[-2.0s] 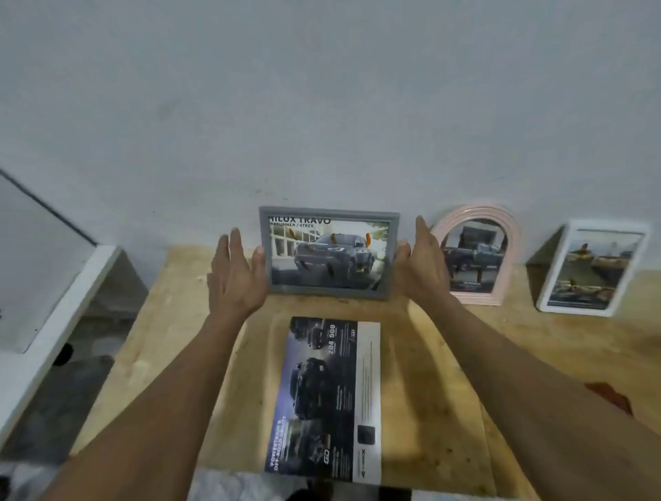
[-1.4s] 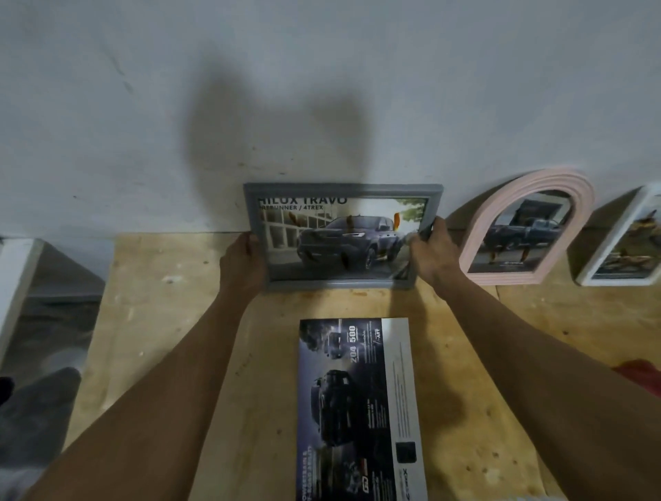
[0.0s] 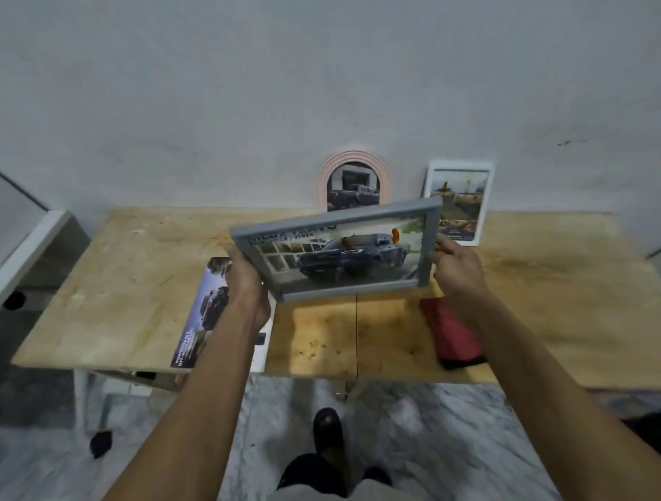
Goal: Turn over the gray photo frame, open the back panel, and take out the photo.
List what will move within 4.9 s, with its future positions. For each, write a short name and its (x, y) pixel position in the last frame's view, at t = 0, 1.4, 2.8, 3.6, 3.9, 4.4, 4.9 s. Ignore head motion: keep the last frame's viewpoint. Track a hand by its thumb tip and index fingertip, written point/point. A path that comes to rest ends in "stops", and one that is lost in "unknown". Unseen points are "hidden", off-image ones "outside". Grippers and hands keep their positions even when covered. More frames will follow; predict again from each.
gray photo frame: (341, 251) (349, 314) (350, 315) (352, 314) (353, 314) (347, 318) (345, 317)
brown back panel: hidden (349, 315) (351, 315) (378, 314) (388, 317) (381, 318) (384, 311)
Hilux truck photo with side mirror picture on reverse: (341, 253) hidden hidden (347, 314) stops
left hand: (234, 244)/(271, 246) (306, 328)/(284, 313) (329, 340)/(302, 294) (331, 356)/(296, 296) (331, 355)/(297, 297) (316, 359)/(290, 296) (316, 358)/(289, 303)
right hand: (434, 253)/(423, 232) (412, 318)/(413, 306) (406, 321)/(408, 328) (431, 321)/(432, 322) (439, 319)/(445, 324) (418, 328)/(440, 317) (433, 318)/(446, 308)

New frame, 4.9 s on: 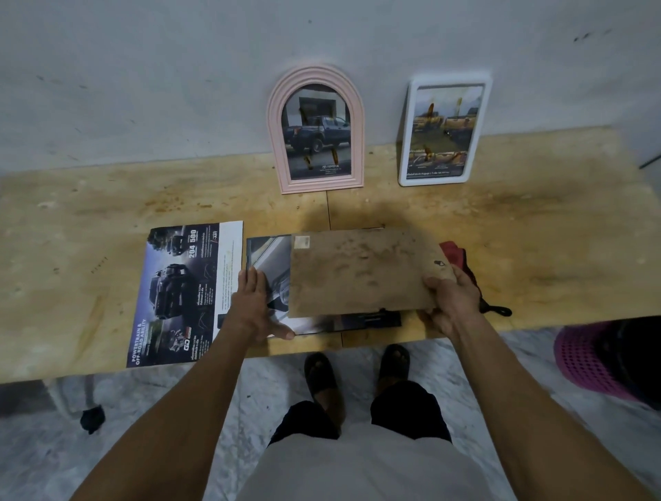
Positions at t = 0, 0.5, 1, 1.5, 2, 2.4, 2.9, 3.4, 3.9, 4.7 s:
brown back panel: (367, 272) (381, 233) (452, 237) (449, 239) (454, 231) stops
Hilux truck photo with side mirror picture on reverse: (323, 283) (323, 283) (323, 283) (323, 283) (323, 283) (323, 283) (319, 281) (323, 280) (315, 281) (294, 276)
left hand: (296, 335)/(256, 275) (297, 212)/(317, 228) (418, 241)/(411, 232) (414, 238)/(412, 238) (409, 227)/(402, 234) (300, 269)/(297, 268) (275, 295)/(274, 291) (266, 281)/(257, 277) (258, 277)/(261, 286) (237, 298)/(237, 293)
right hand: (424, 278)/(437, 263) (446, 245)/(469, 229) (523, 235)/(540, 229) (523, 230)/(532, 224) (493, 223)/(504, 212) (389, 250)/(393, 243) (371, 297)/(377, 275) (367, 297)/(379, 273) (362, 282)/(381, 266) (365, 255)/(368, 266)

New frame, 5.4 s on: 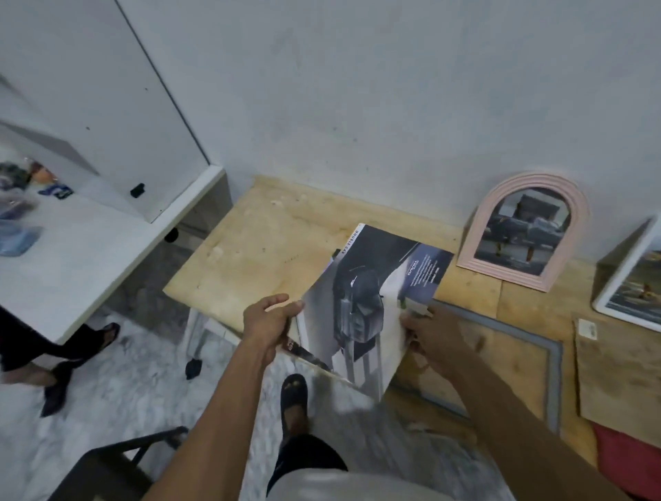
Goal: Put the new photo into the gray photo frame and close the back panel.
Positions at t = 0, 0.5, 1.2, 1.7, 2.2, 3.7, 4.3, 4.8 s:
Hilux truck photo with side mirror picture on reverse: (364, 307) (272, 277) (275, 272) stops
purple car advert photo with car interior on reverse: (325, 341) (325, 341) (325, 341) (325, 341) (351, 318) (331, 273) (454, 345) (474, 396)
left hand: (303, 305)/(292, 302) (232, 268)/(226, 266) (235, 266)/(230, 264) (267, 263)/(263, 267) (318, 296)/(309, 293) (305, 242)/(308, 242) (391, 322)/(393, 321) (410, 376)/(401, 358)
right hand: (403, 318)/(402, 312) (302, 274)/(304, 271) (300, 269)/(304, 266) (340, 291)/(348, 284) (363, 316)/(382, 307) (362, 263)/(366, 272) (516, 384)/(533, 369) (552, 425)/(575, 409)

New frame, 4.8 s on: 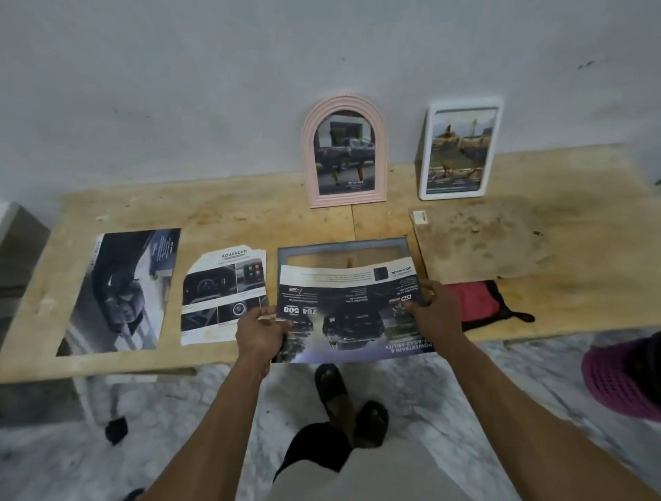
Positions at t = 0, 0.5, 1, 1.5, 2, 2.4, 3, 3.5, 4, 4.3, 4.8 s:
brown back panel: (481, 243) (481, 243) (481, 243) (481, 243) (481, 243) (473, 249) (471, 252) (411, 261) (373, 290) (395, 281) (397, 286)
purple car advert photo with car interior on reverse: (351, 312) (347, 290) stops
left hand: (292, 325)/(278, 313) (289, 309)/(290, 296) (295, 308)/(286, 288) (298, 308)/(285, 285) (369, 258)/(347, 247) (460, 248)/(445, 256) (456, 234)/(449, 250) (377, 255)/(360, 255) (329, 289)/(313, 289) (294, 302)/(286, 290) (294, 304)/(283, 284)
right hand: (404, 304)/(416, 284) (399, 286)/(405, 272) (399, 286)/(404, 265) (396, 290)/(399, 265) (465, 254)/(468, 238) (543, 237)/(544, 228) (544, 229)/(545, 235) (459, 224)/(479, 228) (403, 263)/(430, 258) (423, 252)/(455, 246) (425, 256)/(459, 244)

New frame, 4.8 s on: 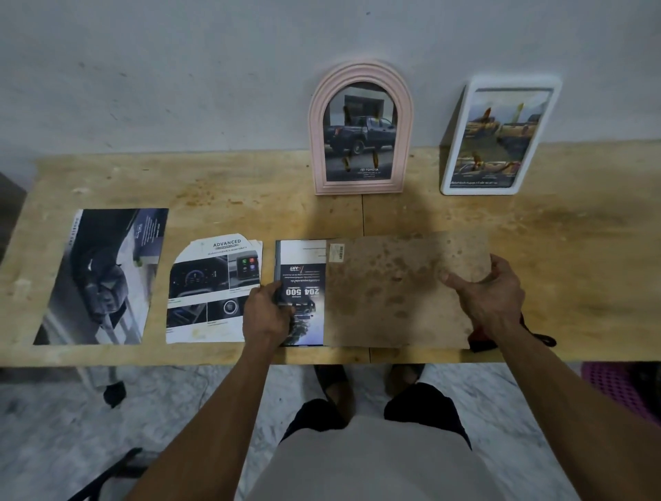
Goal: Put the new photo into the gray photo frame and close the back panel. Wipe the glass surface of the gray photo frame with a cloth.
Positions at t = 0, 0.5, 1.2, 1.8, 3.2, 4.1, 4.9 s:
gray photo frame: (350, 291) (350, 291) (350, 292) (349, 291) (349, 290) (348, 228) (352, 275)
brown back panel: (406, 290) (378, 291) (351, 291) (349, 290) (349, 290) hidden hidden
purple car advert photo with car interior on reverse: (350, 291) (350, 291) hidden hidden hidden (348, 232) (352, 276)
left hand: (291, 307)/(280, 282) (284, 309)/(280, 283) (292, 305)/(277, 275) (333, 317)/(296, 276) (312, 314)/(274, 311) (231, 188)/(251, 221) (290, 284)/(284, 274)
right hand: (444, 269)/(484, 256) (407, 268)/(445, 263) (382, 273)/(424, 268) (372, 279)/(404, 245) (410, 304)/(419, 290) (464, 179)/(460, 217) (445, 271)/(431, 284)

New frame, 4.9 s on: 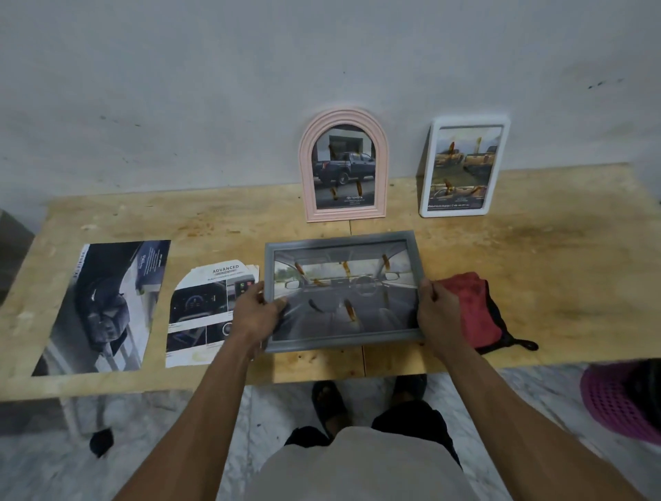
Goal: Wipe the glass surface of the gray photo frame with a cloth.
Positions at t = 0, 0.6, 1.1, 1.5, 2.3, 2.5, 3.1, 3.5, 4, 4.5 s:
red cloth with black trim: (470, 311) (470, 311) (470, 311) (470, 311) (464, 302) (455, 304) (405, 278) (398, 275) (357, 275) (310, 295)
left hand: (285, 300)/(279, 292) (292, 316)/(287, 312) (300, 322)/(288, 310) (288, 327)/(290, 312) (284, 330)/(288, 316) (283, 330)/(289, 315) (283, 290)/(277, 273) (281, 292)/(276, 271) stops
right hand: (427, 281)/(415, 294) (422, 301)/(425, 288) (417, 305)/(423, 291) (418, 310)/(422, 297) (440, 306)/(459, 285) (445, 309)/(456, 290) (405, 267)/(409, 259) (389, 276)/(398, 265) (345, 275)/(354, 266) (305, 309)/(302, 293)

